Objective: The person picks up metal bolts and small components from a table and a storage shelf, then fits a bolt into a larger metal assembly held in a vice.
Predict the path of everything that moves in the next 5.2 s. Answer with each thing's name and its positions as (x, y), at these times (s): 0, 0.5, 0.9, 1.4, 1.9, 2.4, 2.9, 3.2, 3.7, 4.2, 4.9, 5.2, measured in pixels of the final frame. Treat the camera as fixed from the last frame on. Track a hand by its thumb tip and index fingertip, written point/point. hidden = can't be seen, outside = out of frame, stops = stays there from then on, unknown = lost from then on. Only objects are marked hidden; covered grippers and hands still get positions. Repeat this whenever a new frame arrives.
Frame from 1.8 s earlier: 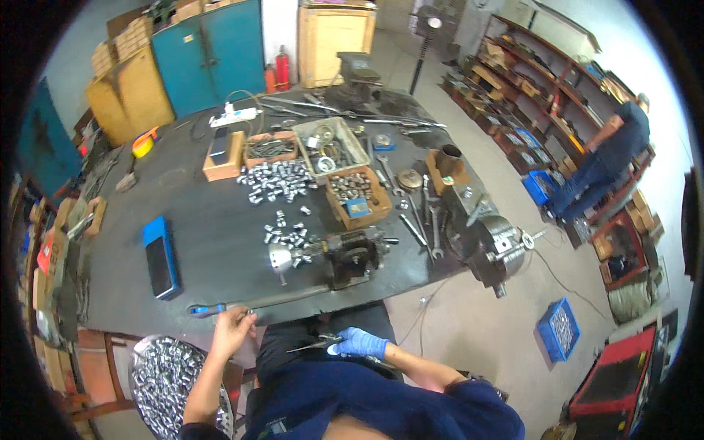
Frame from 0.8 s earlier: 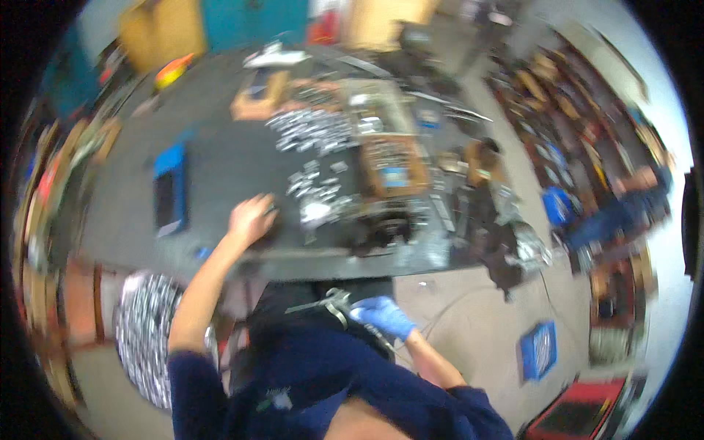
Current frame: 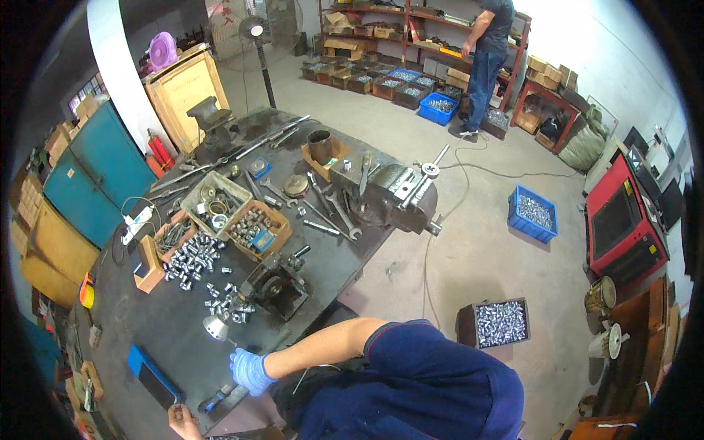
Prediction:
metal air blow gun: (320, 354) (320, 354) (320, 354) (320, 354) (320, 354) (320, 354) (320, 354) (320, 354) (320, 354) (320, 354) (315, 367) (312, 369)
long file with blue handle: (233, 387) (279, 280) (471, 116) (472, 133) (474, 138) (479, 136) (479, 130) (477, 129) (477, 117) (411, 47) hidden hidden
small silver bolt fitting: (179, 407) (176, 410) (182, 388) (184, 390) (185, 386) (198, 372) (206, 360) (209, 361) (211, 359) (213, 357) (221, 365) (220, 374)
left hand: (181, 406)/(179, 405) (176, 408)/(176, 406) (182, 385)/(180, 384) (181, 384)/(180, 384) (184, 382)/(183, 382) (201, 375)/(195, 370) (208, 361)/(207, 357) (210, 363)/(211, 359) (212, 362)/(214, 358) (214, 359)/(212, 353) (216, 368)/(213, 363) (215, 372)/(211, 367)
right hand: (256, 388)/(248, 376) (321, 317)/(320, 310) (479, 91)/(473, 93) (495, 109)/(489, 108) (498, 113)/(493, 116) (504, 117)/(495, 113) (500, 112)/(491, 112) (497, 111)/(487, 111) (496, 105)/(481, 105) (438, 157)/(406, 164) (308, 365)/(318, 362) (318, 373)/(327, 371)

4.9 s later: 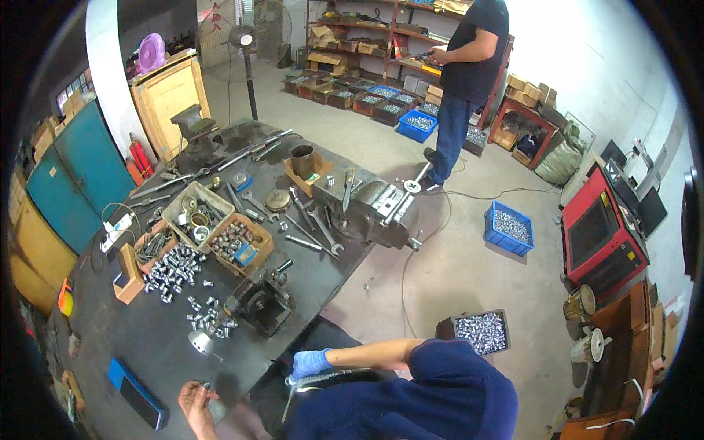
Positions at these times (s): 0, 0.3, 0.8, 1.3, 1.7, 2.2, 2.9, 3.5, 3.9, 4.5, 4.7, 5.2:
small silver bolt fitting: (206, 385) (205, 395) (180, 359) (185, 357) (187, 363) stops
left hand: (201, 389)/(198, 384) (200, 392)/(195, 387) (186, 357)/(183, 358) (188, 353)/(184, 355) (190, 359)/(186, 361) stops
right hand: (292, 382)/(301, 379) (303, 390)/(312, 388) (258, 277)/(242, 266) (178, 203)/(183, 191) (173, 204)/(176, 191) (173, 206)/(175, 188) unknown

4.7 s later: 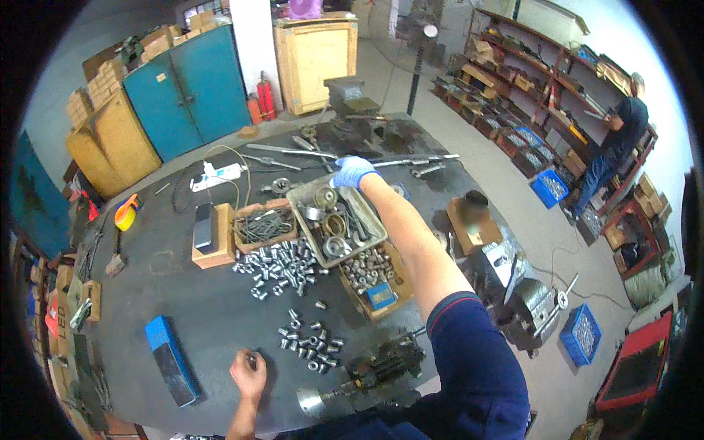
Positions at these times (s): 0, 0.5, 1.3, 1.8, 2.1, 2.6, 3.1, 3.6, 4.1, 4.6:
small silver bolt fitting: (252, 359) (250, 362) (245, 358) (251, 394) (291, 400) (284, 382) (283, 387) (278, 387) (278, 379) (281, 385)
hand-cranked spindle with silver chuck: (363, 378) (363, 378) (363, 378) (363, 378) (363, 378) (374, 367) (363, 363) (357, 361) (397, 390) (413, 401)
left hand: (256, 356)/(252, 357) (253, 358)/(250, 358) (243, 351)/(242, 349) (247, 402)/(245, 390) (287, 405)/(288, 394) (282, 383)/(281, 376) (281, 388)/(284, 384) (270, 384)/(275, 385) (275, 381)/(274, 372) (278, 389)/(279, 376)
right hand: (335, 183)/(340, 168) (317, 188)/(328, 179) (494, 247)/(487, 222) (468, 369)/(456, 356) (441, 315)/(431, 304) (428, 294)/(421, 293) (416, 297)/(404, 301) (403, 290)/(394, 299) (448, 327)/(433, 330) (448, 294)/(432, 300)

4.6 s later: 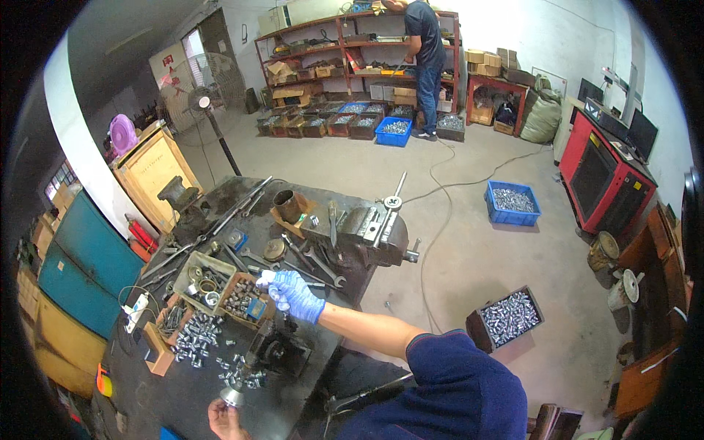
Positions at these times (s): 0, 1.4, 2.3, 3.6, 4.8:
hand-cranked spindle with silver chuck: (259, 351) (257, 354) (257, 351) (273, 343) (262, 360)
left hand: (225, 408)/(224, 401) (233, 411)/(223, 403) (227, 407)/(226, 404) (216, 397)/(219, 395) outside
right hand: (267, 274)/(263, 285) (254, 277)/(252, 284) (248, 286)/(254, 297) (293, 299)/(294, 311) (320, 324)/(315, 318)

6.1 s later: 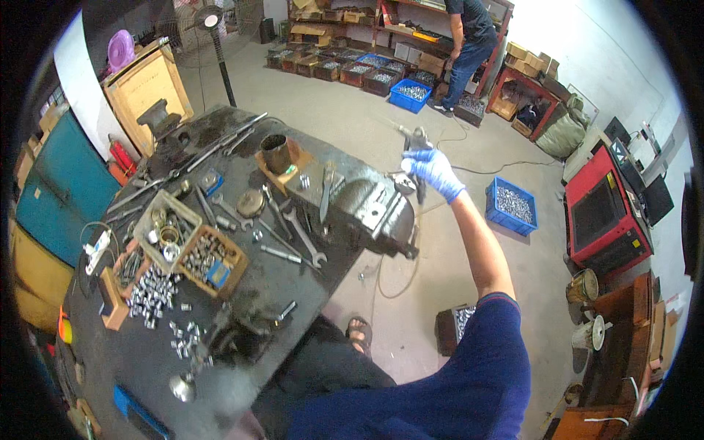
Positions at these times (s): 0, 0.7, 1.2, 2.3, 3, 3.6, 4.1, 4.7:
metal air blow gun: (417, 143) (424, 164) (424, 164) hidden hidden hidden hidden hidden
left hand: outside (237, 206)/(240, 188) (409, 209)/(392, 192) (441, 112)/(437, 114) (455, 77)/(455, 79) (387, 31)/(382, 31) (421, 41)/(419, 41) (435, 46)/(432, 45)
right hand: (406, 166)/(406, 158) (507, 70)/(516, 68) (547, 64)/(549, 61) (516, 58)/(517, 60) (501, 51)/(503, 51) (480, 51)/(482, 52) (456, 36)/(457, 37) (457, 37)/(457, 35)

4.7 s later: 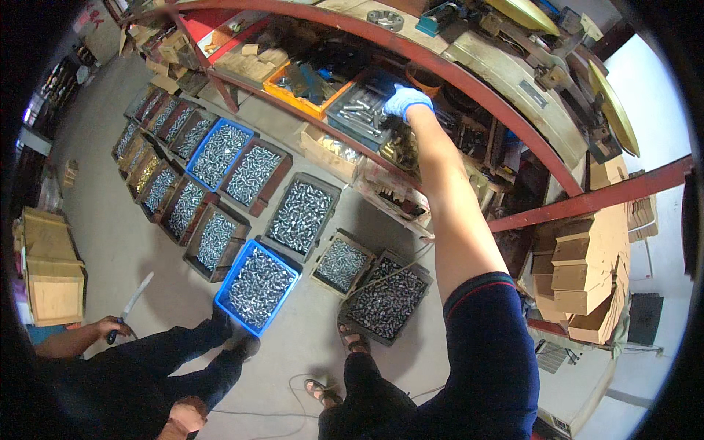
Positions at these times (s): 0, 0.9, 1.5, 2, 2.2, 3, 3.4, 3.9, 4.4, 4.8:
left hand: (198, 391)/(192, 386) (187, 378)/(182, 376) (161, 354)/(158, 352) (217, 352)/(213, 349) (244, 388)/(241, 383) outside unknown
right hand: (389, 109)/(399, 85) (397, 102)/(403, 84) (395, 98)/(402, 81) (413, 125)/(413, 102) (434, 188)/(437, 170) (434, 347)/(441, 327) (470, 248)/(470, 207) (512, 255)/(511, 215) (446, 394)/(452, 384) (389, 412)/(397, 405)

